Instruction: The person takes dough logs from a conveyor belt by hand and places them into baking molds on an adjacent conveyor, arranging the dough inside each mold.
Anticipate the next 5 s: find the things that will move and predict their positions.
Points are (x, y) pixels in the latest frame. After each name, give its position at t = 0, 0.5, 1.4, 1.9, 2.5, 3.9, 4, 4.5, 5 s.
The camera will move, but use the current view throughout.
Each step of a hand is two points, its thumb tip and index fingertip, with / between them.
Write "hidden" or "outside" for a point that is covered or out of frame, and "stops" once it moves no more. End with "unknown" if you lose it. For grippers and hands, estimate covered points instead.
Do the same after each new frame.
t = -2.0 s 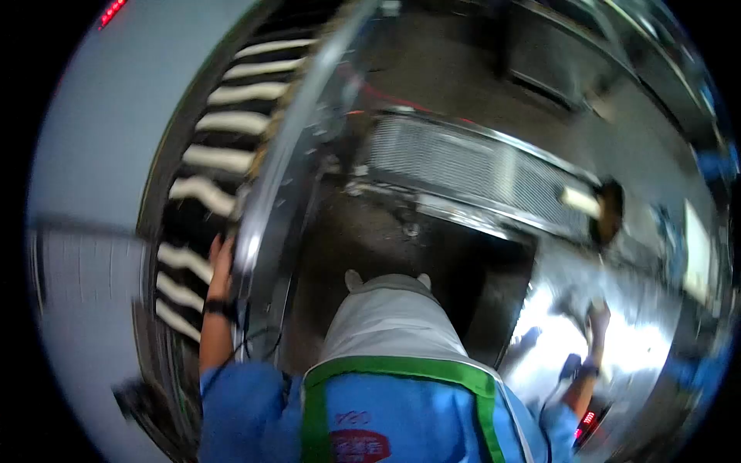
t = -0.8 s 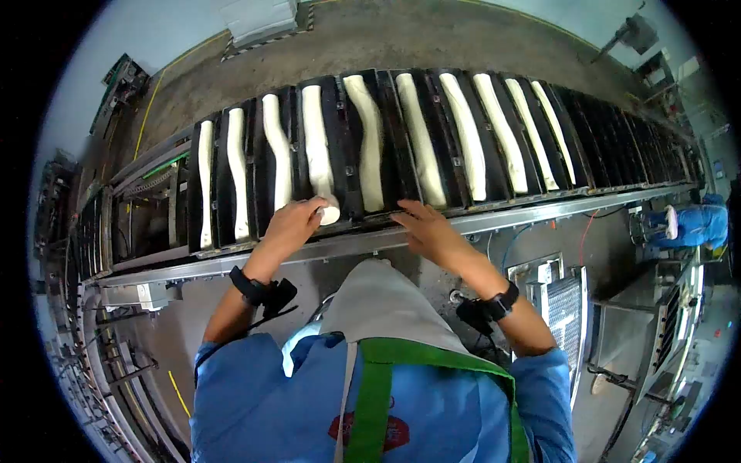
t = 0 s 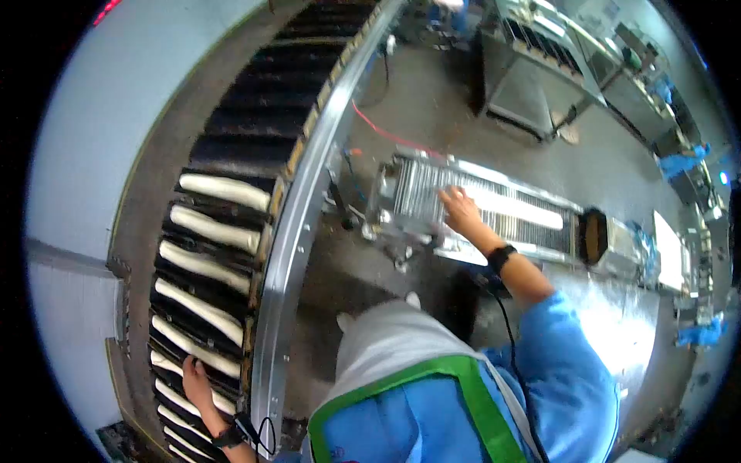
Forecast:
white dough log: (507, 206) (491, 195) (597, 229) (630, 327) (576, 313) (581, 310) (582, 310) (584, 295) (575, 275)
white dough log: hidden hidden hidden hidden (597, 233) (572, 211) (574, 211) (516, 89) (303, 51)
left hand: (197, 368)/(191, 361) (307, 267)/(301, 259) (361, 191)/(362, 184) (433, 200)/(435, 194) (491, 231)/(492, 225) (545, 216)/(539, 215) (554, 212)/(549, 216) (514, 76)/(513, 72) (340, 48)/(333, 55)
right hand: (442, 218)/(434, 194) (446, 195)/(448, 179) (622, 240)/(629, 235) (629, 316)/(640, 315) (560, 357)/(570, 354) (561, 350)/(569, 350) (562, 346)/(571, 344) (550, 332)/(557, 333) (555, 273)/(558, 274)

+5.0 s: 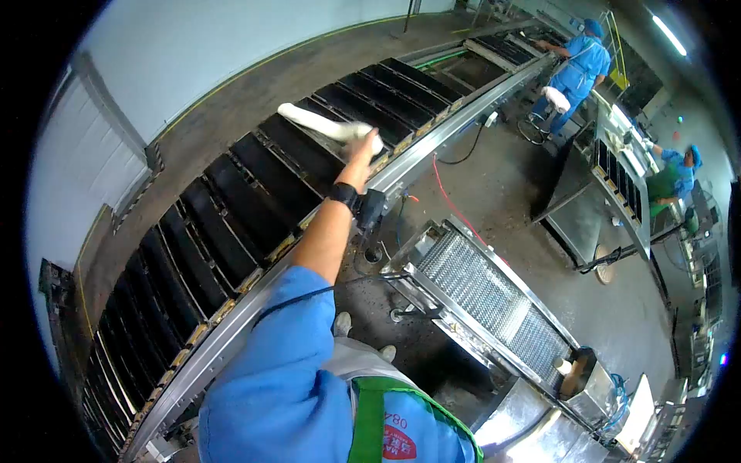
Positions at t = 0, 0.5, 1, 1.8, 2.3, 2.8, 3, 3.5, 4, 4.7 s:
white dough log: (527, 433) (526, 291) (344, 126) stops
white dough log: (328, 126) (313, 142) (308, 144) (299, 159) (309, 159) (319, 150) (329, 143) (363, 127) (356, 128) (354, 124)
white dough log: (564, 367) hidden hidden (534, 276) (510, 148) (377, 118) stops
white dough log: hidden hidden hidden hidden hidden hidden hidden (550, 239) (532, 177) (370, 110)
left hand: (376, 130)/(366, 132) (344, 166)/(341, 159) (336, 171)/(334, 166) (311, 169)/(302, 166) (318, 175)/(311, 176) (336, 181)/(331, 180) (345, 174)/(339, 170) (379, 149)/(373, 148) stops
right hand: (509, 426)/(513, 424) (529, 297)/(529, 286) (386, 149)/(386, 142) (520, 256)/(521, 245) (539, 126)/(542, 111) (413, 163)/(407, 147) (465, 183)/(463, 171) (531, 241)/(531, 234) (549, 178)/(550, 172) (448, 140)/(447, 128)

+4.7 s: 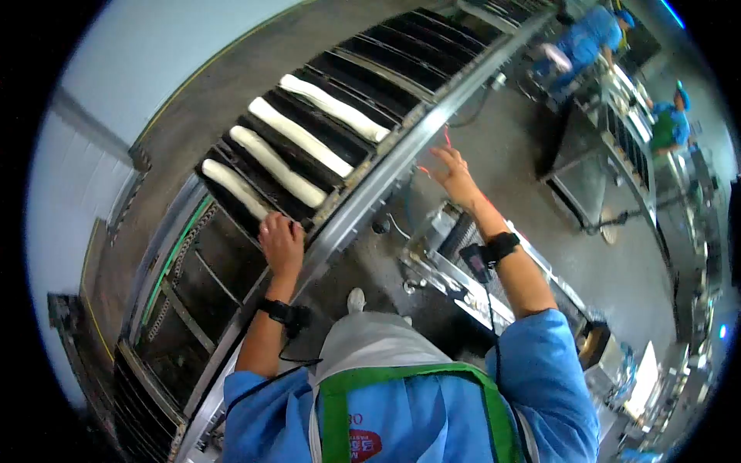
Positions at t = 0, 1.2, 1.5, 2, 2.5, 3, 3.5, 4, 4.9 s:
white dough log: (241, 192) (224, 224) (189, 213) (212, 218) stops
white dough log: (300, 137) (300, 137) (300, 137) (250, 173) (226, 195) stops
white dough log: hidden (608, 282) (484, 106) (317, 108) (321, 105) hidden hidden hidden hidden
white dough log: hidden hidden hidden hidden hidden (624, 258) (628, 244) (629, 211) (395, 53)
left hand: (296, 225)/(288, 223) (259, 256)/(253, 257) (233, 241)/(227, 240) (263, 171)/(253, 171) (332, 104)/(332, 102) (378, 93)/(367, 95) (372, 93)/(362, 93) (408, 80)/(397, 76) (404, 65)/(390, 58)
right hand: (435, 178)/(435, 153) (643, 280)/(651, 264) (583, 125)/(586, 112) (466, 186)/(460, 168) (548, 209)/(546, 203) (588, 245)/(594, 232) (598, 247)/(604, 235) (627, 218)/(629, 214) (494, 100)/(487, 79)

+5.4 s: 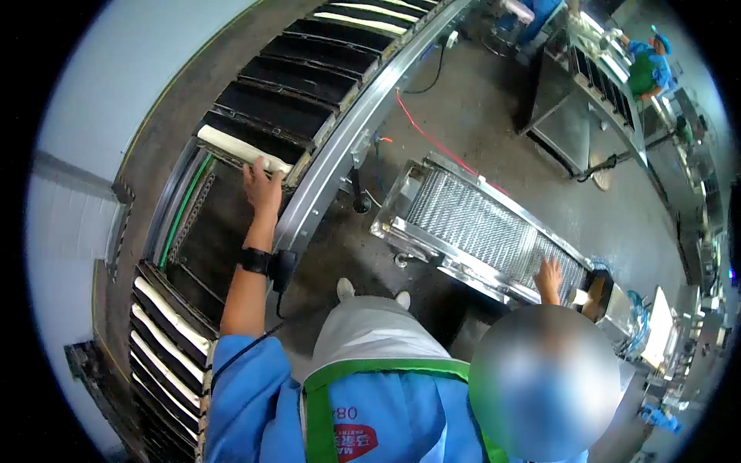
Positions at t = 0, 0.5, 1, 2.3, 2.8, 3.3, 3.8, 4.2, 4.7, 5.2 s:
white dough log: (243, 152) (210, 217) stops
white dough log: (581, 297) (575, 279) (431, 203) (232, 177) stops
white dough log: hidden hidden hidden (585, 292) (591, 261) (230, 155) (325, 64) stops
left hand: (277, 172)/(263, 158) (282, 236)/(271, 222) (253, 248)/(241, 234) (301, 256)/(295, 241) (282, 250)/(275, 236) (225, 235)/(218, 233) (226, 224)/(227, 220) (235, 203)/(236, 201) (271, 197)/(266, 187) (308, 262)/(306, 246)
right hand: (537, 275)/(542, 256) (566, 270)/(568, 260) (581, 202)/(596, 157) (575, 284)/(578, 284) (617, 257)/(627, 235) (282, 195)/(268, 155) (429, 176)/(424, 163) (544, 232)/(551, 216) (571, 282)/(579, 271) (566, 276)/(571, 265)

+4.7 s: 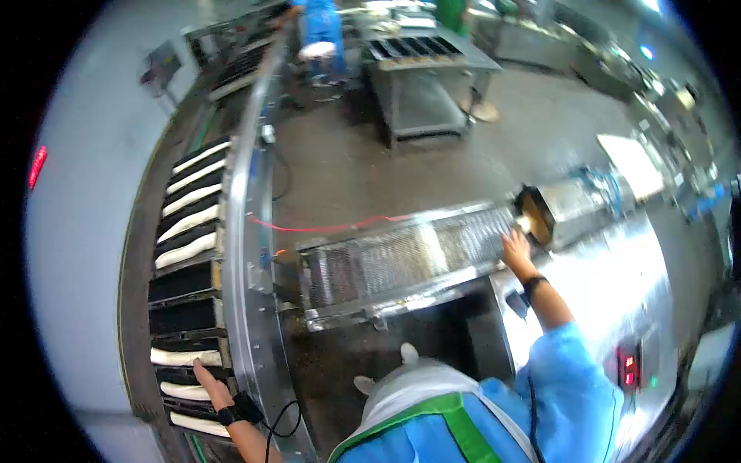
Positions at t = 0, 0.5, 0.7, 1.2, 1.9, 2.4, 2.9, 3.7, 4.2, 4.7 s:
white dough log: (186, 358) (186, 358) (186, 358) (186, 358) (192, 411) hidden hidden outside outside outside
white dough log: (523, 223) (506, 234) (498, 239) (265, 293) (187, 394) (187, 394) (194, 426) outside (226, 459) (226, 459)
white dough log: hidden hidden hidden hidden hidden (521, 230) (518, 226) (141, 356) (209, 434) (209, 434)
left hand: (197, 359)/(197, 356) (233, 389)/(233, 381) (233, 412)/(235, 405) (217, 414)/(215, 408) (214, 413)/(204, 414) (212, 424)/(211, 429) (224, 377)/(221, 380) outside outside outside
right hand: (505, 248)/(503, 231) (487, 250)/(482, 237) (471, 244)/(469, 236) (335, 190)/(330, 148) (289, 333)/(277, 323) (494, 260)/(491, 244) (494, 233)/(494, 230) (137, 330)/(113, 304) (241, 415)/(228, 420) (239, 345)/(231, 347)

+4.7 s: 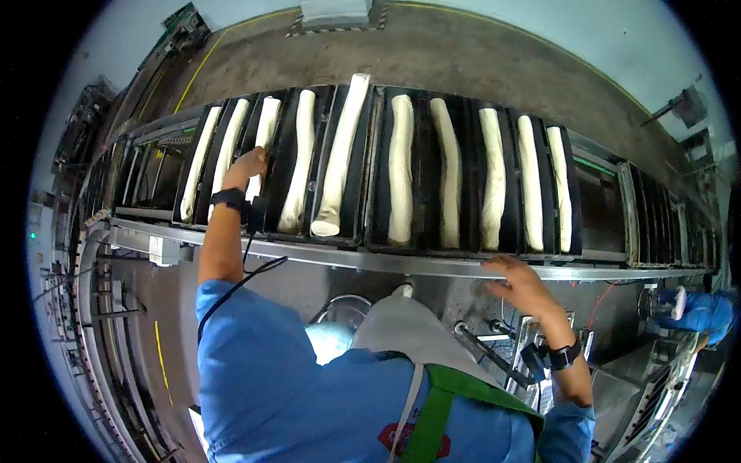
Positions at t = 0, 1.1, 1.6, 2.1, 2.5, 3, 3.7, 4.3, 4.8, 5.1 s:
white dough log: (261, 148) (287, 161) hidden hidden hidden hidden hidden hidden hidden hidden
white dough log: (342, 154) (356, 162) hidden hidden hidden hidden hidden hidden hidden hidden
white dough log: hidden hidden (635, 425) (609, 447) (628, 425) (693, 323) (668, 258) (675, 272) stops
white dough log: hidden hidden hidden hidden hidden hidden (613, 425) (605, 428) (610, 432) (665, 391)
left hand: (264, 166)/(261, 152) (349, 191)/(345, 194) (540, 180)/(540, 168) (632, 266)/(626, 244) (627, 273)/(618, 254) (626, 267)/(618, 255) (632, 236)/(632, 225) (627, 253)/(631, 242) stops
right hand: (491, 287)/(487, 267) (574, 287)/(572, 272) (615, 326)/(615, 314) (589, 423)/(604, 415) (617, 414)/(626, 410) (705, 361)/(710, 357) (614, 365)/(615, 362) (596, 409)/(608, 403) (615, 408)/(623, 404) (683, 399)/(689, 397)

